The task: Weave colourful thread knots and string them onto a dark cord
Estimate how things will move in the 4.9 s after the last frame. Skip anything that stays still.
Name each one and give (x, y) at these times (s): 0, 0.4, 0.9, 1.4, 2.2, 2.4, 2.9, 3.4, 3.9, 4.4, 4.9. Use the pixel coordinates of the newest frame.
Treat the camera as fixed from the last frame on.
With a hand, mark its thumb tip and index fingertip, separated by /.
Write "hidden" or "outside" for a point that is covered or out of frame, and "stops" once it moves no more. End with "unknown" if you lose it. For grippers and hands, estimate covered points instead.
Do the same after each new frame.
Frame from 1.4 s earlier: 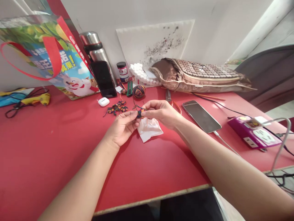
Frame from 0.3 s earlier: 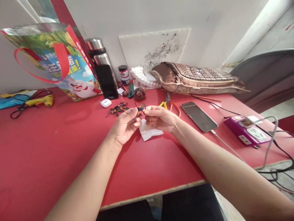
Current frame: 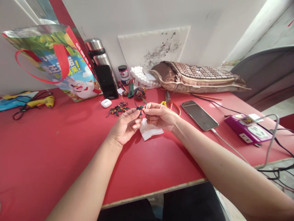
left hand: (143, 112)/(139, 112) (144, 115)/(140, 114) (142, 113)/(138, 102) (144, 111)/(142, 111) (143, 115)/(144, 113) (142, 112)/(142, 112) (142, 113)/(143, 114) (143, 113)/(143, 113) (140, 114)/(141, 113) (138, 110)/(137, 108) (144, 112)/(140, 113)
right hand: (143, 111)/(149, 111) (142, 115)/(147, 112) (139, 116)/(150, 118) (142, 115)/(146, 116) (140, 118)/(146, 124) (140, 117)/(143, 123) (143, 119)/(152, 122) (143, 119)/(150, 121) (141, 121)/(151, 124) (146, 109)/(143, 114) (145, 107)/(144, 113)

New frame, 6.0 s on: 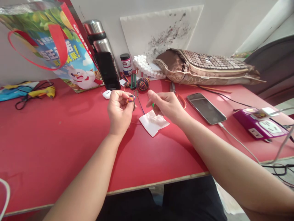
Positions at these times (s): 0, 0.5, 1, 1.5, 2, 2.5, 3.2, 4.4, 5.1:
colourful thread knot on dark cord: (131, 99) (146, 100) (147, 102) (146, 106) (146, 107) (144, 107) (147, 101) (146, 104) (147, 102)
left hand: (136, 97)/(126, 99) (147, 109)/(140, 100) (147, 107)/(142, 103) (148, 107)/(146, 106) (148, 106)/(142, 103) (146, 105)/(140, 101) (146, 99)/(143, 101) (148, 103)/(142, 100) (148, 106)/(143, 104)
right hand: (144, 90)/(149, 108) (146, 101)/(152, 101) (150, 99)/(149, 99) (147, 109)/(150, 106) (147, 107)/(150, 105) (145, 108)/(148, 107) (149, 102)/(154, 102) (147, 106)/(150, 105) (149, 106)/(151, 101)

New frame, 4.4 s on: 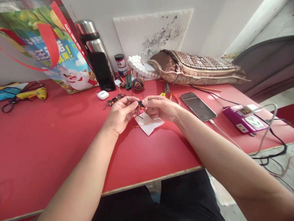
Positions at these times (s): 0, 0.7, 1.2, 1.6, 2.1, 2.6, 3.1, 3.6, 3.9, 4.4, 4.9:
colourful thread knot on dark cord: (141, 104) (141, 102) (142, 102) (139, 98) (134, 97) (141, 104) (147, 109) (140, 102) (140, 101) (134, 100) (139, 103)
left hand: (142, 103)/(137, 100) (143, 106)/(138, 104) (141, 102)/(138, 102) (143, 105)/(139, 104) (137, 103)/(134, 103) (146, 106)/(141, 108) (146, 107)/(143, 109) (146, 106)/(141, 111) (146, 105)/(141, 108) (137, 100)/(138, 104) (138, 101)/(140, 107)
right hand: (142, 106)/(145, 105) (144, 106)/(146, 101) (143, 102)/(149, 103) (143, 99)/(142, 98) (144, 101)/(142, 98) (140, 102)/(140, 99) (138, 97)/(142, 103) (139, 100)/(144, 104) (142, 101)/(145, 102) (139, 105)/(144, 105) (144, 96)/(146, 98)

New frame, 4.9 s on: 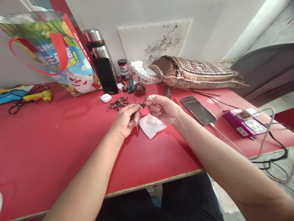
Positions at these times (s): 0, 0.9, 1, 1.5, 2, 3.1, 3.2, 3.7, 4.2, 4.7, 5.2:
colourful thread knot on dark cord: (142, 106) (140, 103) (142, 103) (147, 107) (141, 109) (141, 109) (140, 110) (142, 110) (148, 101) (145, 102) (140, 108)
left hand: (140, 104)/(142, 110) (142, 105)/(139, 108) (142, 106)/(140, 109) (148, 110)/(143, 112) (139, 101)/(134, 106) (143, 102)/(139, 105) (143, 102)/(140, 105) (140, 102)/(134, 107) (150, 111)/(144, 122) (130, 98)/(128, 103) (140, 105)/(141, 103)
right hand: (147, 99)/(149, 101) (145, 101)/(145, 108) (148, 97)/(146, 103) (156, 92)/(154, 93) (151, 101)/(150, 97) (141, 111)/(140, 106) (140, 113)/(140, 109) (141, 109)/(142, 109) (147, 97)/(148, 97) (146, 102)/(145, 100) (140, 110)/(139, 106)

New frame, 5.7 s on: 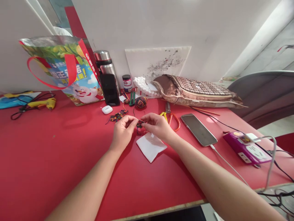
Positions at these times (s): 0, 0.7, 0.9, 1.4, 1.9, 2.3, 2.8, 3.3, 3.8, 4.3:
colourful thread knot on dark cord: (140, 125) (140, 125) (140, 126) (138, 128) (141, 125) (141, 125) (139, 125) (136, 124) (143, 125) (154, 134)
scissors with yellow and orange handles: (169, 115) (169, 115) (169, 115) (169, 115) (169, 115) (169, 115) (167, 117) (169, 125) (178, 137) (174, 148)
left hand: (139, 120)/(137, 123) (140, 120)/(136, 123) (139, 120)/(134, 123) (137, 121)/(135, 124) (140, 120)/(136, 123) (139, 121)/(137, 123) (135, 120)/(134, 123) (135, 117)/(132, 122) (140, 121)/(136, 125) (153, 133)/(149, 135)
right hand: (141, 125)/(141, 121) (146, 121)/(145, 116) (146, 120)/(147, 116) (141, 129)/(139, 127) (144, 123)/(143, 124) (144, 124)/(142, 119) (166, 121)/(171, 116) (170, 134)/(172, 124) (178, 139)/(180, 136) (156, 132)/(153, 133)

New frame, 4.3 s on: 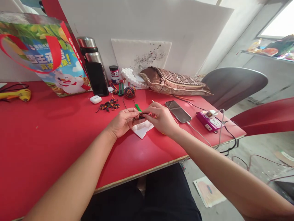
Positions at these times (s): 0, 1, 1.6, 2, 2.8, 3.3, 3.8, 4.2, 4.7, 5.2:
colourful thread knot on dark cord: (142, 115) (142, 113) (142, 114) (141, 114) (132, 109) (136, 105) (139, 105) stops
scissors with yellow and orange handles: (155, 106) (155, 106) (155, 106) (155, 106) (162, 117) (164, 126) (162, 127) (162, 127) (159, 127) (159, 127)
left hand: (141, 113)/(137, 115) (142, 109)/(137, 109) (141, 111)/(137, 112) (140, 112)/(136, 110) (131, 110)/(128, 108) (133, 110)/(135, 107) (134, 111)/(138, 107) (135, 112)/(138, 108) (136, 114)/(140, 109) (135, 115)/(139, 109)
right hand: (143, 114)/(140, 115) (145, 111)/(141, 112) (143, 114)/(141, 112) (144, 114)/(142, 112) (162, 118)/(166, 117) (158, 135)/(158, 125) (154, 136)/(156, 129) (155, 137)/(155, 130) (152, 134)/(151, 131) (152, 135)/(153, 128)

